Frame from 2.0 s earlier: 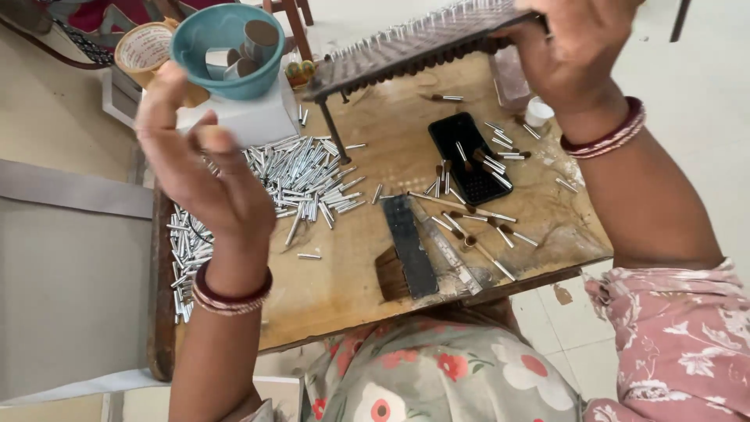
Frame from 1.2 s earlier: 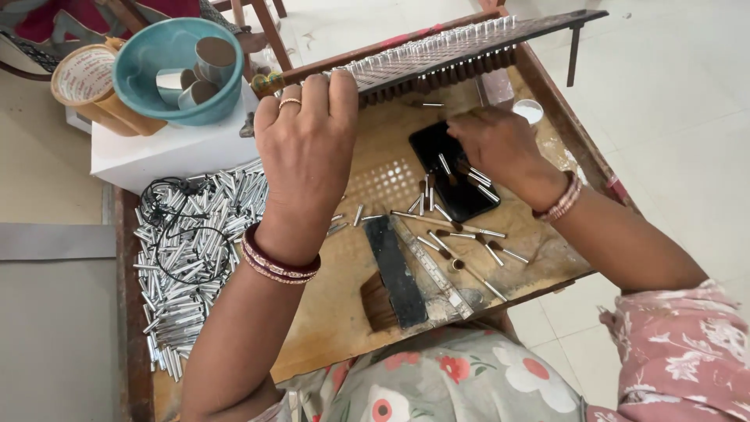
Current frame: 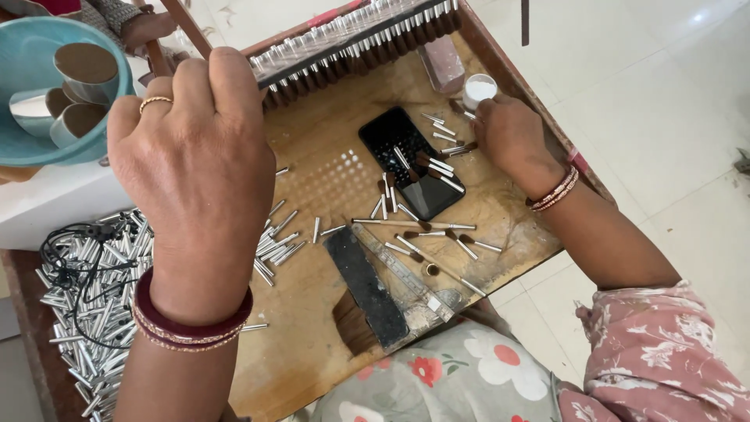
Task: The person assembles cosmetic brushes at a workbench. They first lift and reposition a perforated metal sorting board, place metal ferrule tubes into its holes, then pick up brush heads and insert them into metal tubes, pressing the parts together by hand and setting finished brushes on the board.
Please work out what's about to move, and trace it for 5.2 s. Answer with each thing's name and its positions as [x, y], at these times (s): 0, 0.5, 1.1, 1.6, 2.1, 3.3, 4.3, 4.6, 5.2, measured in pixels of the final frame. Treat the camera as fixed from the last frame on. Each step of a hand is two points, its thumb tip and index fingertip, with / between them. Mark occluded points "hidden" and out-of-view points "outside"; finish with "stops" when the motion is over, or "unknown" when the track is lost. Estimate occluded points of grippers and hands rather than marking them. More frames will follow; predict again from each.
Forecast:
perforated metal sorting board: [334, 41] [337, 47] [334, 48] [328, 49] [313, 59] [300, 87] [296, 93] [308, 97] [352, 115]
bunch of brush heads with silver ferrules: [466, 113] [492, 137] [479, 139] [438, 167] [449, 157] [353, 194] [392, 201] [400, 189] [477, 222]
left hand: [194, 108]/[218, 120] [195, 120]/[221, 126] [195, 126]/[212, 128] [188, 126]/[212, 130] [194, 117]/[206, 121] [208, 116]/[218, 115] [213, 123]/[230, 127] [242, 119]/[252, 129] [311, 196]/[308, 186]
right hand: [475, 122]/[484, 118] [479, 124]/[477, 123] [476, 148]/[478, 151] [439, 186]/[452, 163] [453, 171]/[463, 169] [356, 210]/[375, 197] [400, 212]/[402, 199] [409, 202]/[417, 193] [481, 233]/[492, 222]

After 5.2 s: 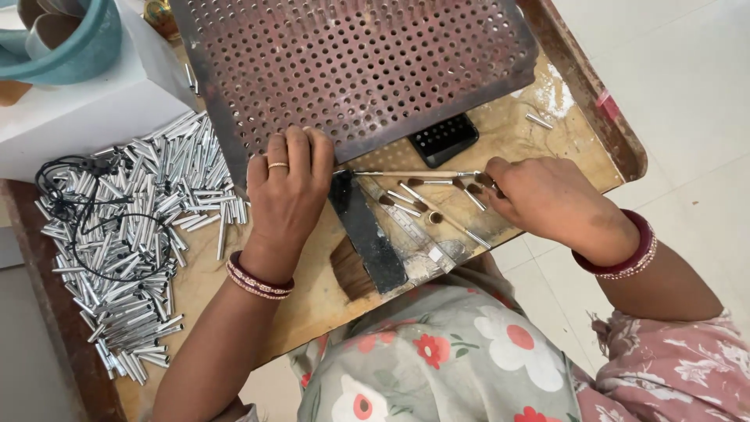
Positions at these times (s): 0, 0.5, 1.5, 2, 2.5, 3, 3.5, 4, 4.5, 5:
perforated metal sorting board: [357, 53] [335, 61] [335, 61] [335, 61] [335, 61] [335, 61] [300, 60] [294, 78] stops
bunch of brush heads with silver ferrules: [485, 182] [486, 192] [368, 72] [283, 75] [303, 105] stops
pair of brush heads with silver ferrules: [403, 204] [403, 204] [403, 204] [403, 204] [367, 170] [313, 119] [228, 157] stops
brush head with silver ferrule: hidden hidden [333, 87] [298, 171] stops
brush head with silver ferrule: hidden hidden hidden hidden hidden hidden [251, 25] [184, 63] [190, 78] hidden
brush head with silver ferrule: hidden hidden hidden hidden hidden hidden [248, 105] [248, 105] [248, 105] [241, 121]
left hand: [310, 144]/[307, 132] [404, 204]/[408, 180] [314, 106]/[314, 100] [322, 164]/[313, 152] [406, 216]/[402, 218] [297, 143]/[296, 137] [233, 205]/[215, 171] [255, 226]/[242, 195] stops
right hand: [488, 194]/[501, 183] [487, 208]/[503, 199] [384, 93]/[396, 69] [297, 100]/[304, 58] unknown

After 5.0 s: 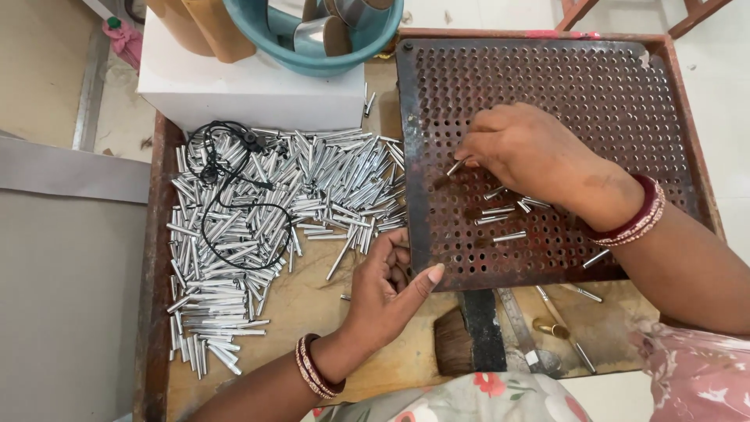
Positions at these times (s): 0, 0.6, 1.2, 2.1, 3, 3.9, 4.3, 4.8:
brush head with silver ferrule: [452, 171] [461, 105] [447, 120] hidden hidden hidden hidden hidden
brush head with silver ferrule: hidden hidden hidden hidden [453, 164] [453, 164] [461, 142] [471, 118]
right hand: [472, 163]/[462, 155] [480, 101]/[483, 93] [457, 110]/[472, 105] [529, 152]/[534, 133] [487, 120]/[488, 107] [439, 132]/[460, 117] [466, 132]/[449, 113] [486, 109]/[490, 99]

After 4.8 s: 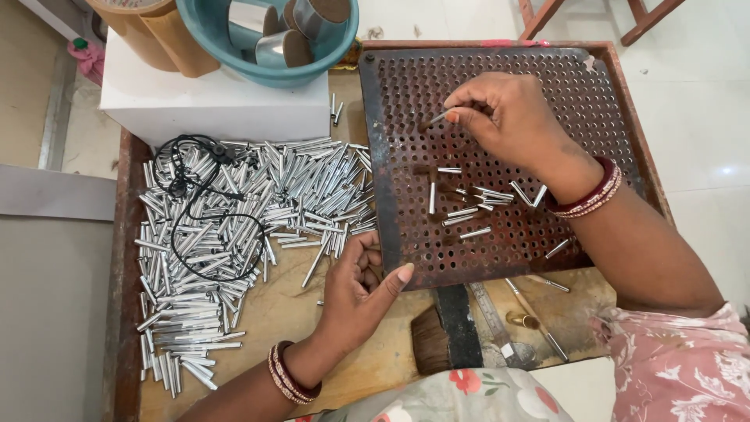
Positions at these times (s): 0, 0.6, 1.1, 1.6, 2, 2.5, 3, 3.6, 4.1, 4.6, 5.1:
brush head with silver ferrule: [446, 170] [442, 168] [450, 115] hidden hidden hidden hidden hidden hidden hidden hidden
brush head with silver ferrule: [432, 200] [432, 200] [432, 200] [432, 200] [448, 162] [465, 116] hidden hidden hidden hidden hidden
right hand: [449, 111]/[453, 102] [449, 164]/[452, 150] [463, 109]/[468, 102] [424, 115]/[459, 105] [443, 222]/[411, 204] [477, 113]/[477, 102] [445, 111]/[473, 109] [482, 183]/[481, 171] [476, 117]/[478, 109] [442, 125]/[472, 116] [456, 150]/[446, 132]

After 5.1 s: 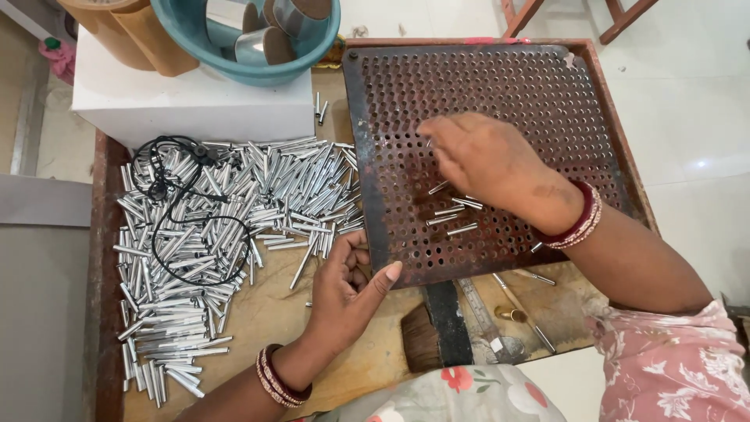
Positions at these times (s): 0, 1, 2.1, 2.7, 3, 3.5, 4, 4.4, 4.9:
brush head with silver ferrule: [447, 162] [444, 144] hidden hidden hidden hidden hidden hidden hidden
brush head with silver ferrule: [437, 189] [437, 189] [449, 124] hidden hidden hidden hidden hidden hidden
brush head with silver ferrule: [509, 192] [509, 192] [509, 192] [477, 155] [456, 129] [432, 135] [436, 137] [427, 124] [391, 134]
right hand: [443, 149]/[432, 130] [447, 149]/[454, 138] [445, 121]/[477, 113] [503, 179]/[495, 166] [468, 128]/[470, 116] [442, 129]/[472, 129] [451, 146]/[456, 128] [435, 131]/[441, 122] [396, 126]/[411, 119]

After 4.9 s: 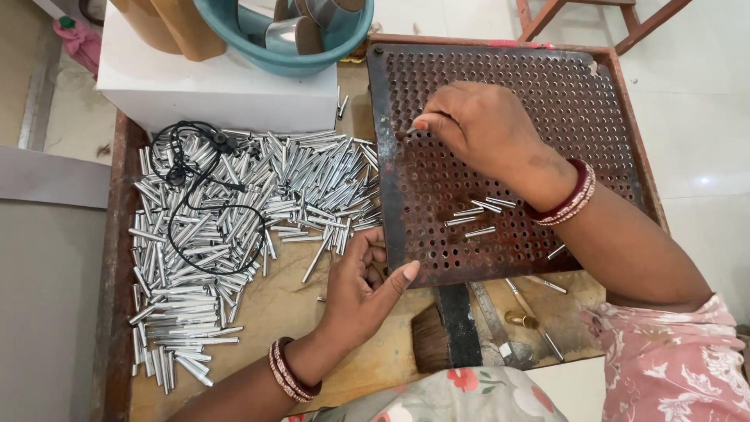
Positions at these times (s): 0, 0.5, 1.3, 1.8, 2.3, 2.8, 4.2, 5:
brush head with silver ferrule: hidden hidden hidden [423, 127] [408, 125] [422, 124] [423, 130] hidden
right hand: [417, 123]/[432, 116] [480, 186]/[482, 170] [444, 139]/[448, 128] [433, 119]/[438, 111] [405, 108]/[435, 107] [435, 119]/[436, 108] [431, 120]/[440, 113] [444, 165]/[453, 155]

